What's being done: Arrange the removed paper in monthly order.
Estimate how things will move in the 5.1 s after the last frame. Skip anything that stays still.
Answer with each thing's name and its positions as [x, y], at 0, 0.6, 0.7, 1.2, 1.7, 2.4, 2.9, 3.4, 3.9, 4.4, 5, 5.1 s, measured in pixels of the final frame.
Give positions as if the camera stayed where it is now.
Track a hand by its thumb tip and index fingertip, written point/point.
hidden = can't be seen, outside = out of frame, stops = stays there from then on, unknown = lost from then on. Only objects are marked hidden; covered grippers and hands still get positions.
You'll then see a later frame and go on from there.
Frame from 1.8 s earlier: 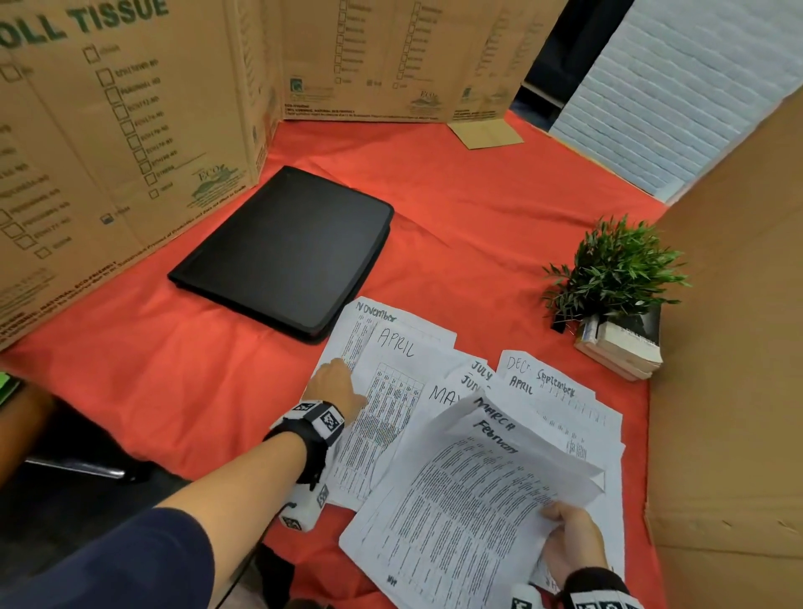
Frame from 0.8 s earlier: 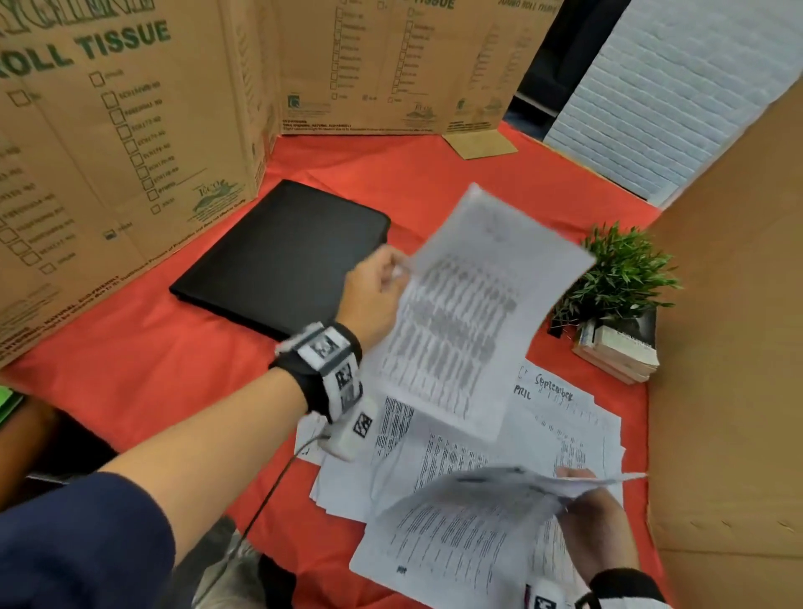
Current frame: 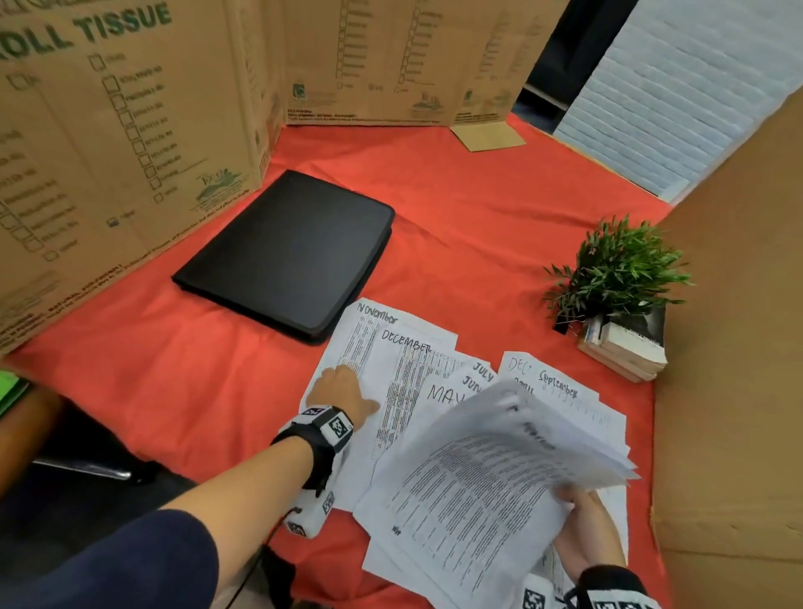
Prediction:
stack of printed sheets with February on top: [483, 490] [473, 491] [474, 491] [481, 495] [496, 500] [484, 502] [480, 529] [471, 531] [481, 539] [489, 536] stops
printed sheet labeled December: [399, 396] [408, 370] [415, 373] [421, 378] [421, 378] [421, 378] [421, 378] [421, 378] [421, 378] [421, 378] [420, 392] [429, 389]
printed sheet labeled May: [433, 406] [433, 406] [433, 406] [433, 406] [433, 406] [433, 406] [433, 406] [433, 406] [433, 406] [502, 445] [471, 442] [474, 438]
printed sheets labeled June and July: [477, 378] [477, 378] [477, 378] [477, 378] [477, 378] [477, 378] [477, 378] [477, 378] [477, 378] [517, 386] stops
left hand: [375, 403]/[347, 385] [365, 373]/[364, 375] [372, 377]/[376, 377] [378, 388]/[352, 367] [437, 418]/[422, 421] [441, 419]/[430, 432] [437, 424]/[438, 410] [455, 405]/[455, 411] [422, 428]/[409, 433] [444, 425]/[426, 434] [394, 412]/[376, 392] [398, 413]/[395, 399]
right hand: [555, 495]/[555, 474] [544, 504]/[547, 495] [543, 504]/[549, 497] [550, 519]/[548, 502] [564, 534]/[564, 512] [560, 502]/[560, 499] [562, 527]/[554, 511] [553, 532]/[551, 514] [557, 546]/[557, 522] [557, 543]/[559, 531] [554, 540]/[557, 514] [555, 540]/[556, 525]

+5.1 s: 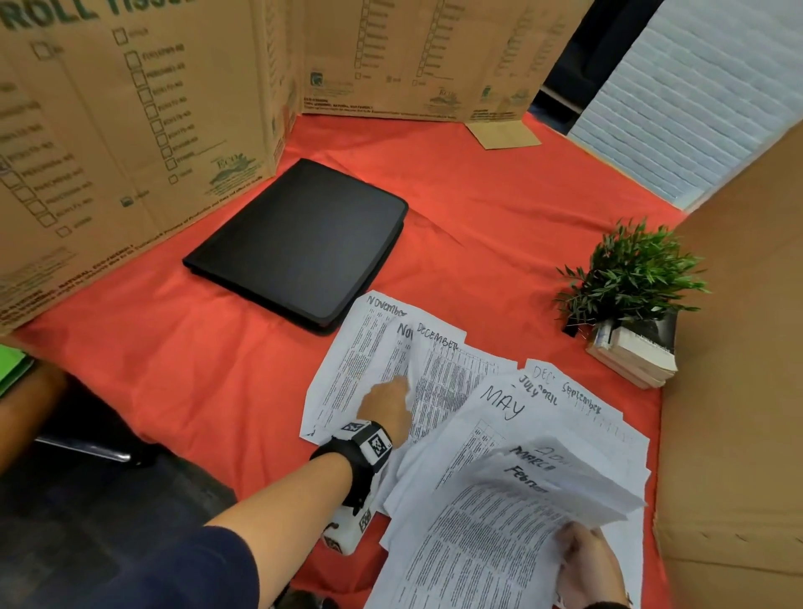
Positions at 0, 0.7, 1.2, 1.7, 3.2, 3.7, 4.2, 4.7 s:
stack of printed sheets with February on top: [496, 534] [500, 561] [568, 546] [582, 550] [576, 524] [509, 478] [512, 472] [546, 490]
printed sheet labeled December: [442, 383] [476, 381] [476, 381] [476, 381] [476, 381] [476, 381] [469, 357] [527, 384]
printed sheet labeled May: [489, 433] [505, 467] [592, 457] [626, 464] [629, 418] [551, 371] [558, 386] [596, 428]
printed sheets labeled June and July: [528, 385] [528, 385] [534, 415] [579, 439] hidden hidden hidden hidden
left hand: [404, 407]/[402, 393] [415, 406]/[410, 402] [498, 429]/[475, 410] [522, 455]/[519, 436] [568, 386]/[562, 375] [406, 407]/[382, 394] [439, 403]/[442, 409] [388, 387]/[362, 368]
right hand: [557, 541]/[559, 526] [559, 551]/[558, 551] [616, 585]/[619, 582] outside [676, 504]/[697, 478] [550, 469]/[544, 448] [551, 476]/[551, 463] [591, 507]/[642, 499]

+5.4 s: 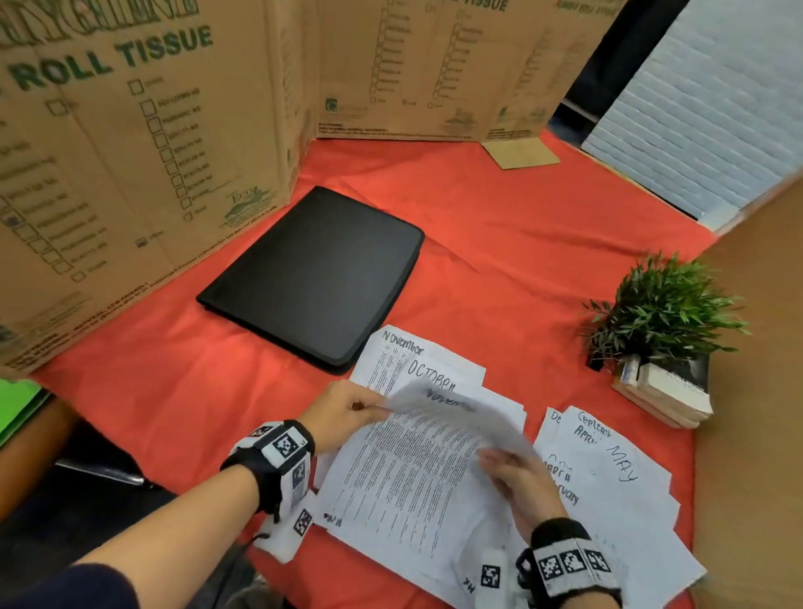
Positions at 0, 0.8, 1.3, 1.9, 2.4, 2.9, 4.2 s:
printed sheet labeled November in bold: [420, 471] [450, 434] [493, 471] [541, 513] [491, 506] hidden hidden
printed sheet labeled November: [383, 362] [440, 284] [479, 394] [515, 437] hidden hidden hidden
printed sheet labeled October: [439, 379] [439, 379] [439, 379] [419, 469] [374, 369] [457, 448] hidden
printed sheet labeled October: hidden hidden hidden hidden [414, 438] [414, 438] [494, 464]
left hand: [392, 416]/[400, 422] [397, 264]/[400, 270] [437, 353]/[442, 367] [404, 453]/[378, 427] [350, 323]/[350, 325] [405, 377]/[405, 374] [431, 399]/[424, 398]
right hand: [486, 470]/[484, 450] [517, 462]/[517, 460] unknown

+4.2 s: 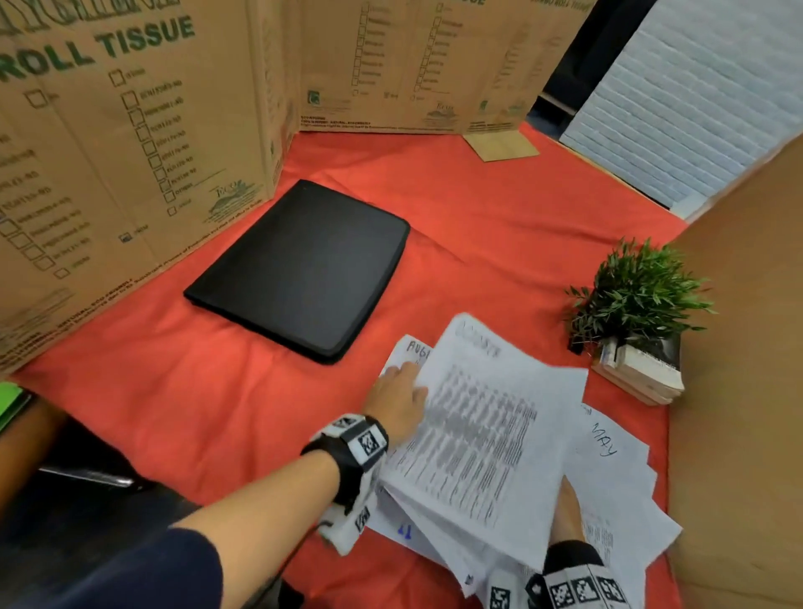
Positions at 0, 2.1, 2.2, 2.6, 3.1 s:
stack of printed sheets with February on top: [609, 527] hidden [569, 557] [565, 550] [561, 552]
printed sheet labeled May: [609, 452] hidden hidden hidden [606, 471]
printed sheet labeled October: [483, 439] [518, 420] [523, 421] [543, 408] [543, 408]
left hand: [421, 384]/[414, 384] [399, 393]/[430, 379] [405, 389]/[427, 382] [432, 402]/[410, 367] [562, 437]/[552, 432]

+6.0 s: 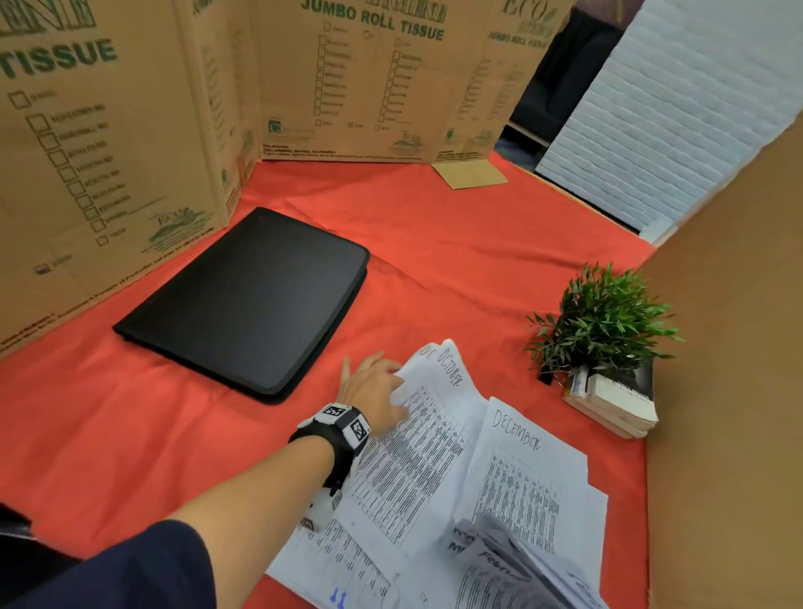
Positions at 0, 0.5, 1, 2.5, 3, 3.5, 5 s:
stack of printed sheets with February on top: hidden hidden hidden hidden hidden [513, 605] [512, 423]

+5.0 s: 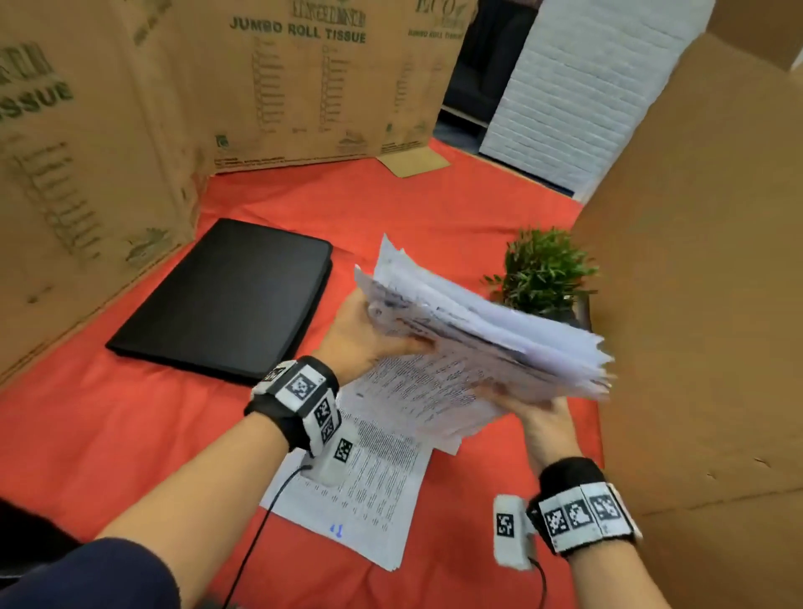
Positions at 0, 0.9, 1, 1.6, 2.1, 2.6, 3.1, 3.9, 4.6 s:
stack of printed sheets with February on top: [464, 352] [400, 405] [397, 408] [406, 408] [414, 345] [403, 354] [432, 354] [487, 507] [472, 539]
printed sheet labeled May: hidden [410, 318] [410, 319] [417, 288] [414, 273] hidden hidden hidden hidden
printed sheet labeled August: [364, 490] [364, 490] [364, 490] [364, 490] [364, 490] [364, 490] [364, 490] [314, 466] [315, 455]
left hand: [429, 349]/[412, 309] [394, 350]/[377, 320] [388, 347]/[377, 326] [381, 366]/[372, 344] [396, 331]/[364, 304] [392, 342]/[365, 310] [390, 345]/[383, 331] [435, 455]/[422, 453] [417, 444]/[423, 451]
right hand: [491, 394]/[502, 370] [480, 360]/[524, 319] [477, 361]/[526, 316] [458, 385]/[459, 371] [455, 355]/[490, 323] [455, 335]/[472, 301] [464, 371]/[470, 354] [555, 487]/[547, 495] [545, 516]/[547, 510]

